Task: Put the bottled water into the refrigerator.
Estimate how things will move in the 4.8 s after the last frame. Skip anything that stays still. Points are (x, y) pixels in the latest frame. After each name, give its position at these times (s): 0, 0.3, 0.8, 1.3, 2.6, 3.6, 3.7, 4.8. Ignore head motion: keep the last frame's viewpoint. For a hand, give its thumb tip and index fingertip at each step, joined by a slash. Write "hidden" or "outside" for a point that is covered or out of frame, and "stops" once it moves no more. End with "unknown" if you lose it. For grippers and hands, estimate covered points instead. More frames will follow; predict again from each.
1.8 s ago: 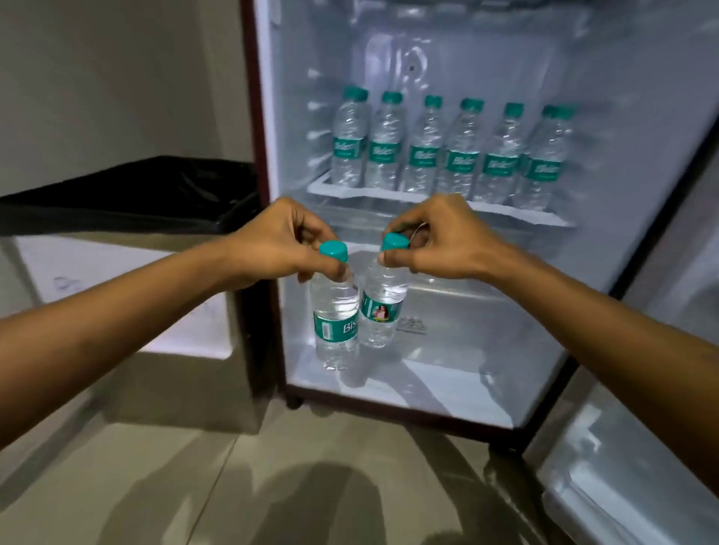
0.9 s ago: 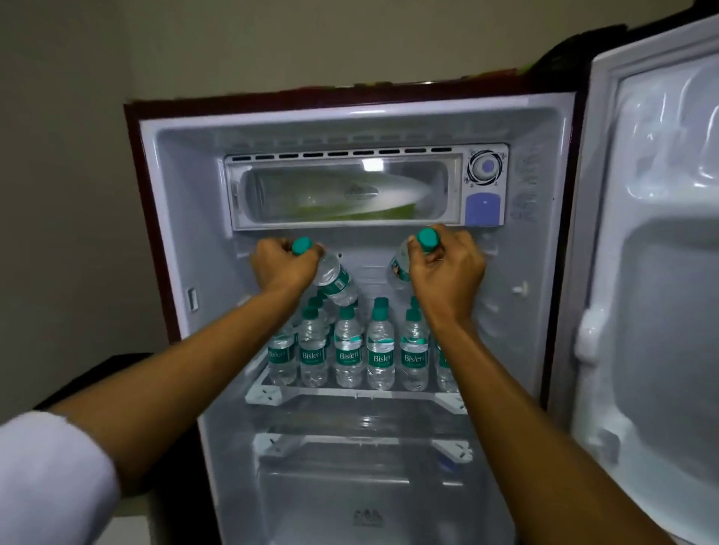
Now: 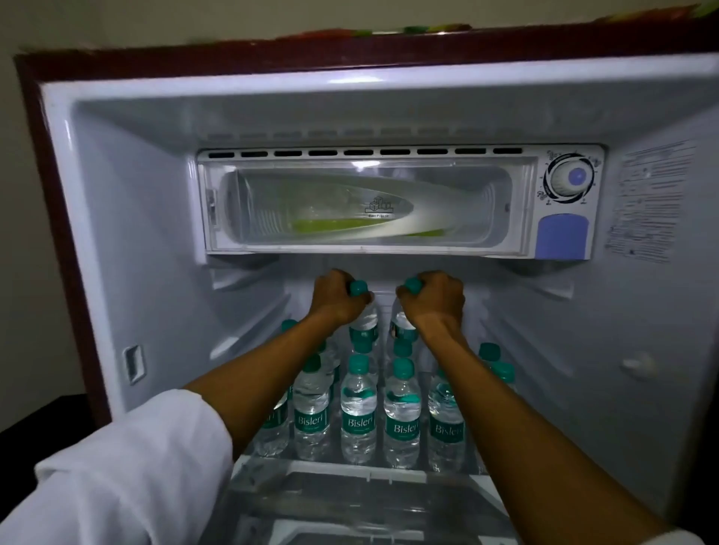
small water bottle with teal cap: (363, 321) (371, 334) (368, 346) (370, 349) (367, 351) (365, 351) (365, 351) hidden
small water bottle with teal cap: (406, 320) (400, 333) (395, 347) (400, 351) (400, 349) (398, 353) (398, 353) hidden
left hand: (372, 293)/(360, 293) (383, 314)/(363, 316) (375, 329)/(360, 327) (378, 328)/(362, 325) (376, 328)/(363, 323) (373, 325)/(357, 309) (365, 320)/(351, 306) outside
right hand: (404, 284)/(415, 284) (384, 311)/(406, 306) (383, 324)/(403, 322) (392, 326)/(411, 324) (397, 324)/(412, 326) (391, 319)/(416, 318) (394, 298)/(419, 314) outside

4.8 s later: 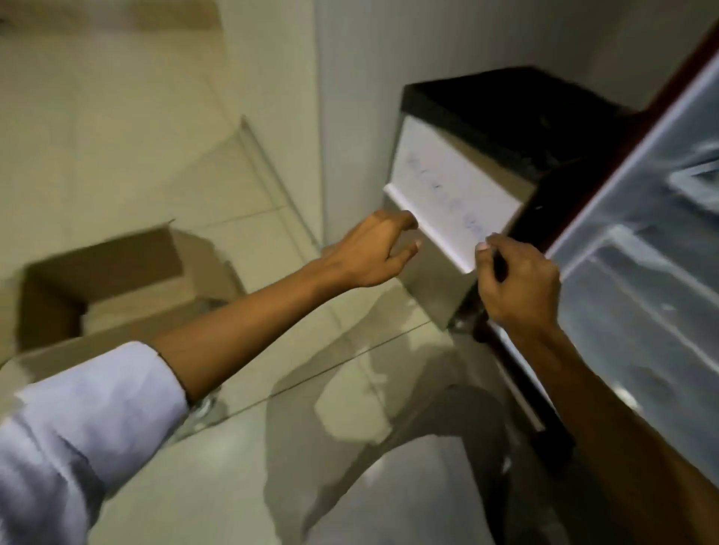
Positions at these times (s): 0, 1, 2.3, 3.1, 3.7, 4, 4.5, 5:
small water bottle with teal cap: hidden (183, 393) (285, 305) (685, 169) outside outside outside outside
small water bottle with teal cap: hidden (171, 362) (317, 278) outside hidden hidden hidden outside
left hand: (416, 243)/(409, 228) (184, 394)/(166, 372) (283, 306)/(285, 286) (716, 141)/(716, 124) outside outside outside outside
right hand: (486, 244)/(490, 241) (193, 363)/(169, 342) (316, 274)/(321, 267) outside unknown

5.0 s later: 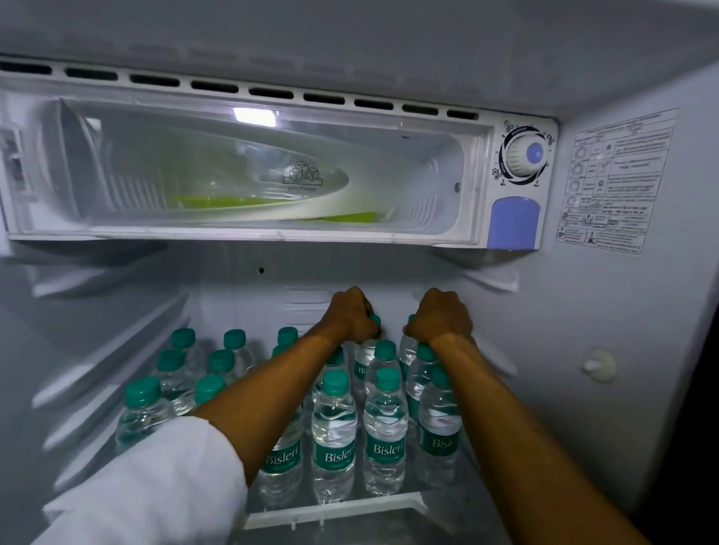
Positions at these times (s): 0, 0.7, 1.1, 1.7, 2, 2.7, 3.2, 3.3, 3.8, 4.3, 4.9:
small water bottle with teal cap: (411, 351) (415, 357) (424, 359) (419, 367) (419, 367) hidden hidden hidden hidden hidden hidden
left hand: (385, 332)/(370, 323) (387, 333)/(378, 326) (393, 338)/(380, 327) (387, 337)/(373, 328) (375, 319)/(362, 303) outside/(92, 516) unknown
right hand: (410, 327)/(424, 312) (409, 333)/(428, 315) (407, 330)/(429, 314) (405, 304)/(417, 298) (379, 297)/(393, 289) (209, 475)/(267, 383) unknown

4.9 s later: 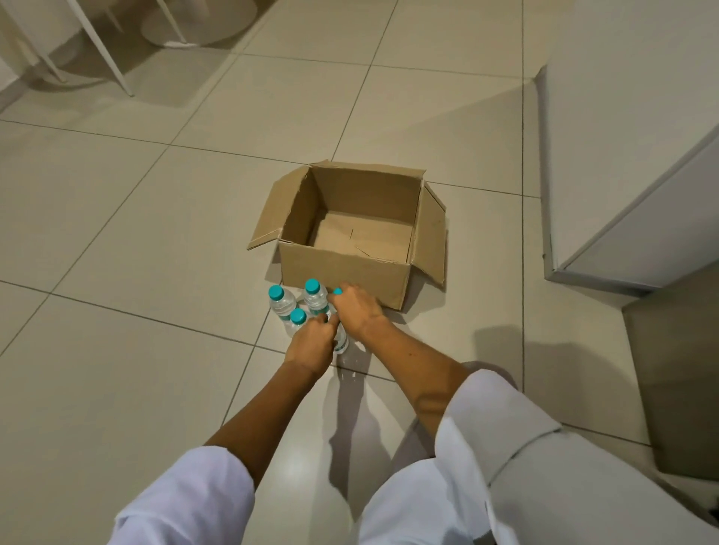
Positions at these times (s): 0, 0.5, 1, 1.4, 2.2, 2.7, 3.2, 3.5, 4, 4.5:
small water bottle with teal cap: (338, 337) (357, 355) (520, 339) outside hidden hidden hidden hidden hidden hidden
small water bottle with teal cap: (339, 306) (382, 319) (634, 378) hidden hidden hidden hidden hidden hidden hidden
left hand: (331, 342)/(337, 316) (361, 348)/(359, 330) (542, 335)/(548, 308) unknown
right hand: (345, 315)/(335, 297) (393, 312)/(389, 298) (604, 312)/(613, 293) unknown

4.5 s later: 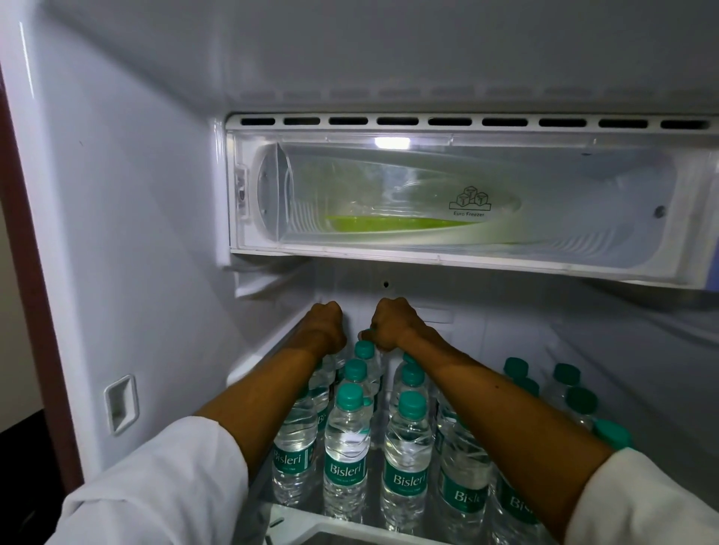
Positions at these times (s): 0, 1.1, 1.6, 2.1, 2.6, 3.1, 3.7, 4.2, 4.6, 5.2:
left hand: (338, 337)/(336, 321) (322, 360)/(316, 325) outside unknown
right hand: (359, 334)/(381, 332) (334, 326)/(357, 323) outside unknown

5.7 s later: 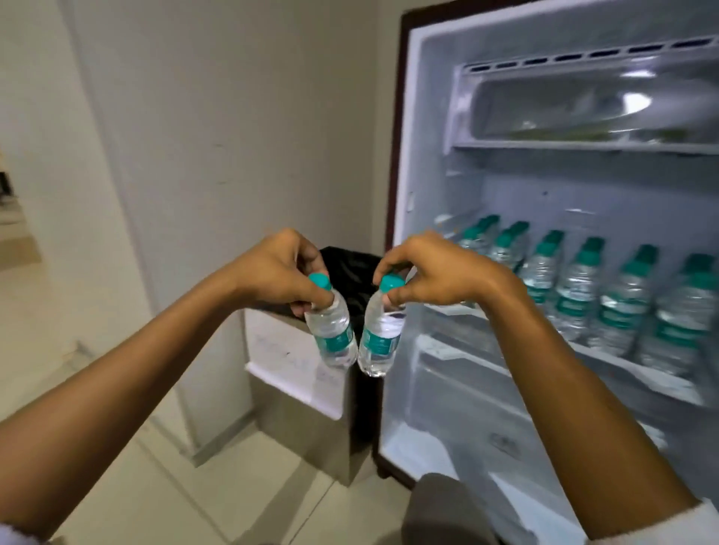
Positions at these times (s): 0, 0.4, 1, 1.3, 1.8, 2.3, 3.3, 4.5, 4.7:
small water bottle with teal cap: (330, 324) (444, 208) (533, 183) (546, 198) (552, 229) (554, 251) (554, 249) hidden hidden
small water bottle with teal cap: (382, 328) (516, 217) (606, 192) (611, 199) (596, 236) (598, 256) (595, 251) hidden hidden
left hand: (324, 303)/(322, 292) (448, 195)/(441, 176) (531, 195)/(526, 180) (542, 197)/(539, 190) (565, 215)/(555, 209) (572, 236)/(562, 229) (565, 230)/(560, 225) (569, 212)/(560, 215) (571, 207)/(558, 206)
right hand: (382, 302)/(375, 284) (528, 193)/(535, 165) (616, 206)/(641, 183) (627, 193)/(638, 177) (580, 228)/(607, 218) (582, 235)/(615, 225) (574, 229)/(604, 223) (578, 205)/(598, 225) (574, 207)/(596, 219)

